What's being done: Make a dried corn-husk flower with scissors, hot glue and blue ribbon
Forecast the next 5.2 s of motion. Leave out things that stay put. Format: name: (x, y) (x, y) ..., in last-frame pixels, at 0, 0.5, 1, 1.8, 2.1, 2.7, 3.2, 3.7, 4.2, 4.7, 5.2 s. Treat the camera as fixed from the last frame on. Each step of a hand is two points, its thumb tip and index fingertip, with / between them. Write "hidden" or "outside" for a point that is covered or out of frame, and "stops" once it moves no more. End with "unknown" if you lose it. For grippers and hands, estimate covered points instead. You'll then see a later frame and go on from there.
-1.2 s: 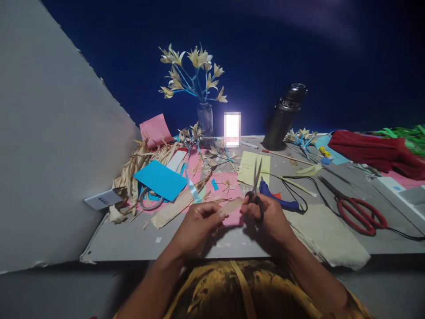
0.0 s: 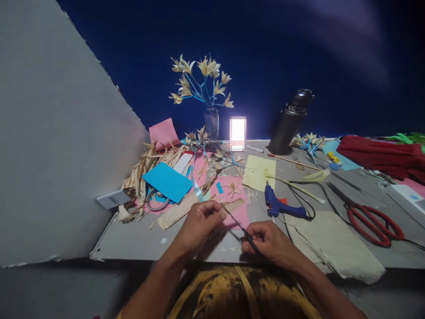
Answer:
small black-handled scissors: (244, 230) (243, 224) (256, 211) (267, 194) (268, 197) (272, 204) (290, 221) (291, 219) (270, 206) (265, 207) (256, 220)
small corn-husk petal piece: (232, 206) hidden hidden (242, 211) (244, 220) (242, 225) (249, 229) (256, 234) (243, 225) (239, 220) (240, 218)
left hand: (228, 213)/(222, 218) (223, 206)/(220, 205) (227, 188)/(228, 190) (248, 212)/(240, 210) (243, 220)/(234, 224) (250, 237)/(238, 233) (242, 234)/(243, 237) (243, 230)/(244, 231) (241, 222)/(236, 232) (244, 221)/(238, 226) (234, 216)/(235, 222)
right hand: (241, 249)/(253, 249) (239, 236)/(255, 240) (247, 222)/(258, 233) (246, 206)/(251, 201) (248, 214)/(252, 209) (251, 219)/(255, 212) (258, 227)/(262, 219) (264, 238)/(269, 227) (247, 224)/(253, 216) (246, 220)/(250, 214) (246, 219)/(250, 219)

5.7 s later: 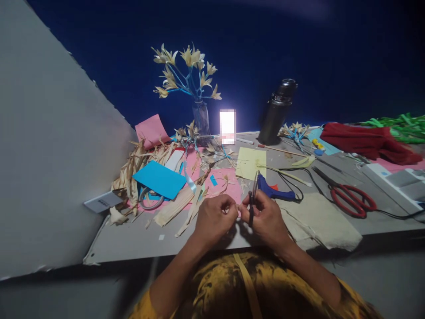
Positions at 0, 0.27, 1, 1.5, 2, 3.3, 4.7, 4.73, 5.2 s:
small black-handled scissors: (252, 200) (254, 200) (261, 189) (255, 191) (257, 188) (236, 212) (236, 224) (237, 224) (239, 220)
small corn-husk petal piece: (236, 209) (236, 206) (235, 196) (234, 197) (236, 201) (224, 196) (217, 204) (217, 204) (220, 209)
left hand: (234, 206)/(236, 209) (228, 206)/(232, 204) (234, 201)/(233, 201) (238, 200)/(237, 204) (233, 202)/(228, 204) (228, 192)/(223, 200) (219, 206)/(213, 206) (219, 206)/(213, 206) (222, 209)/(217, 211)
right hand: (240, 206)/(247, 206) (243, 207)/(248, 206) (242, 196)/(249, 194) (234, 201)/(243, 196) (240, 205)/(245, 198) (225, 220)/(237, 231) (231, 242)/(248, 245) (231, 242)/(248, 245) (232, 235)/(244, 236)

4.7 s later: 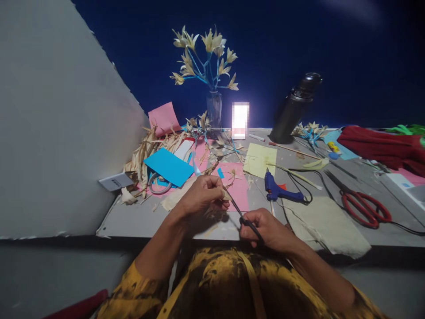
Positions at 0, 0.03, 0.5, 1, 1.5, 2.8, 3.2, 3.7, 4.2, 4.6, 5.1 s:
small black-handled scissors: (242, 217) (242, 217) (245, 213) (265, 188) (244, 211) (244, 214) (259, 197) (271, 184) (273, 183) (261, 188) (244, 213)
small corn-husk petal piece: (225, 195) (225, 195) (228, 200) (241, 193) (234, 193) (233, 194) (236, 202) (246, 207) (250, 209) (242, 197) (234, 190)
left hand: (227, 197)/(221, 196) (227, 197)/(221, 196) (230, 200)/(225, 202) (245, 197)/(242, 198) (236, 193)/(231, 199) (237, 198)/(231, 199) (238, 199)/(232, 201) (242, 197)/(248, 210) (250, 208)/(256, 214) (245, 203)/(238, 204) (237, 193)/(233, 200)
right hand: (236, 233)/(251, 238) (235, 233)/(251, 238) (237, 226)/(249, 229) (242, 196)/(247, 196) (240, 221)/(241, 230) (234, 225)/(247, 236) (241, 209)/(246, 210) (246, 196)/(249, 192) (250, 197)/(253, 190) (249, 201)/(247, 198) (241, 223)/(240, 235)

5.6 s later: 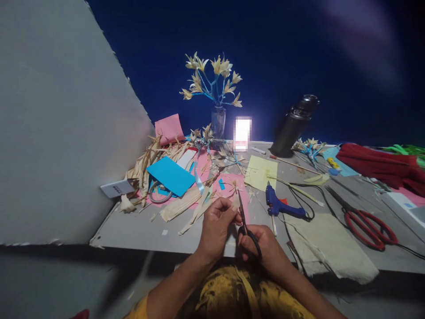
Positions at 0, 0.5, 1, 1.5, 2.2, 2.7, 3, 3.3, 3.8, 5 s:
small black-handled scissors: (244, 227) (244, 226) (245, 228) (245, 227) (245, 230) (245, 231) (245, 230) (244, 229) (248, 227) (275, 204)
small corn-husk petal piece: (236, 202) (236, 202) (236, 201) (236, 200) (235, 205) (234, 205) (233, 204) (233, 204) (231, 209) (246, 222)
left hand: (239, 206)/(234, 211) (240, 205)/(234, 210) (241, 204)/(235, 212) (242, 204)/(235, 211) (240, 208)/(233, 212) (238, 208)/(233, 213) (237, 207)/(231, 212) (237, 207)/(231, 212) (236, 210)/(230, 215) (248, 229)/(245, 225)
right hand: (240, 236)/(243, 253) (235, 237)/(244, 252) (240, 237)/(243, 251) (236, 237)/(244, 251) (235, 243)/(245, 254) (234, 245)/(246, 256) (233, 244)/(248, 257) (233, 243)/(248, 257) (237, 238)/(248, 251) (245, 220)/(253, 215)

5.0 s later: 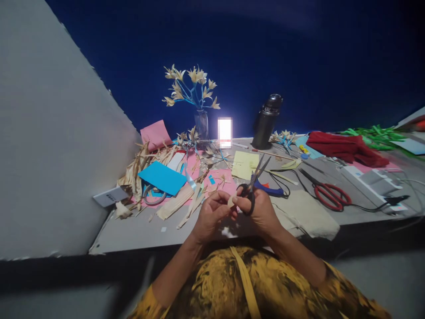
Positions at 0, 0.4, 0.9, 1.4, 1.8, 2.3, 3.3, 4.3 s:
small black-handled scissors: (252, 183) (259, 183) (231, 200) (230, 199) (230, 200) (230, 201) (230, 202) (242, 186)
small corn-husk petal piece: (231, 202) (232, 205) (222, 180) (221, 179) (221, 180) (221, 181) (221, 183) (223, 195)
left hand: (232, 206)/(231, 206) (236, 207)/(231, 211) (227, 183)/(221, 188) (225, 182)/(220, 188) (226, 183)/(220, 188) (226, 182)/(220, 189) (226, 186)/(220, 191) (226, 192)/(221, 197)
right hand: (230, 199)/(237, 196) (241, 196)/(244, 196) (222, 207)/(229, 218) (221, 206)/(231, 217) (220, 208)/(232, 217) (220, 208)/(232, 220) (221, 210)/(233, 221) (226, 198)/(231, 198)

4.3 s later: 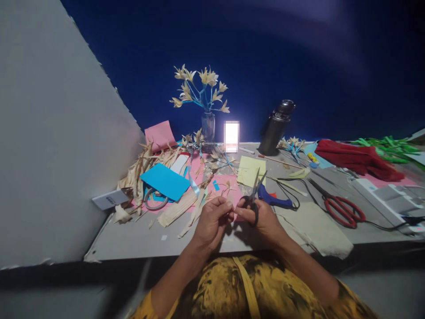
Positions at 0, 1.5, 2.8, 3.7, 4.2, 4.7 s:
small black-handled scissors: (252, 197) (252, 195) (230, 207) (231, 211) stops
small corn-husk petal piece: (231, 206) (238, 199) (218, 181) (226, 177) (217, 177) (214, 172)
left hand: (235, 204)/(229, 208) (240, 205)/(236, 206) (221, 182)/(216, 186) (226, 179)/(222, 181) (218, 178)/(214, 181) (215, 175)/(210, 179)
right hand: (234, 210)/(239, 209) (242, 203)/(245, 213) (237, 213)/(235, 211) (245, 203)/(245, 208) (267, 164)/(268, 168) (264, 177)/(266, 182)

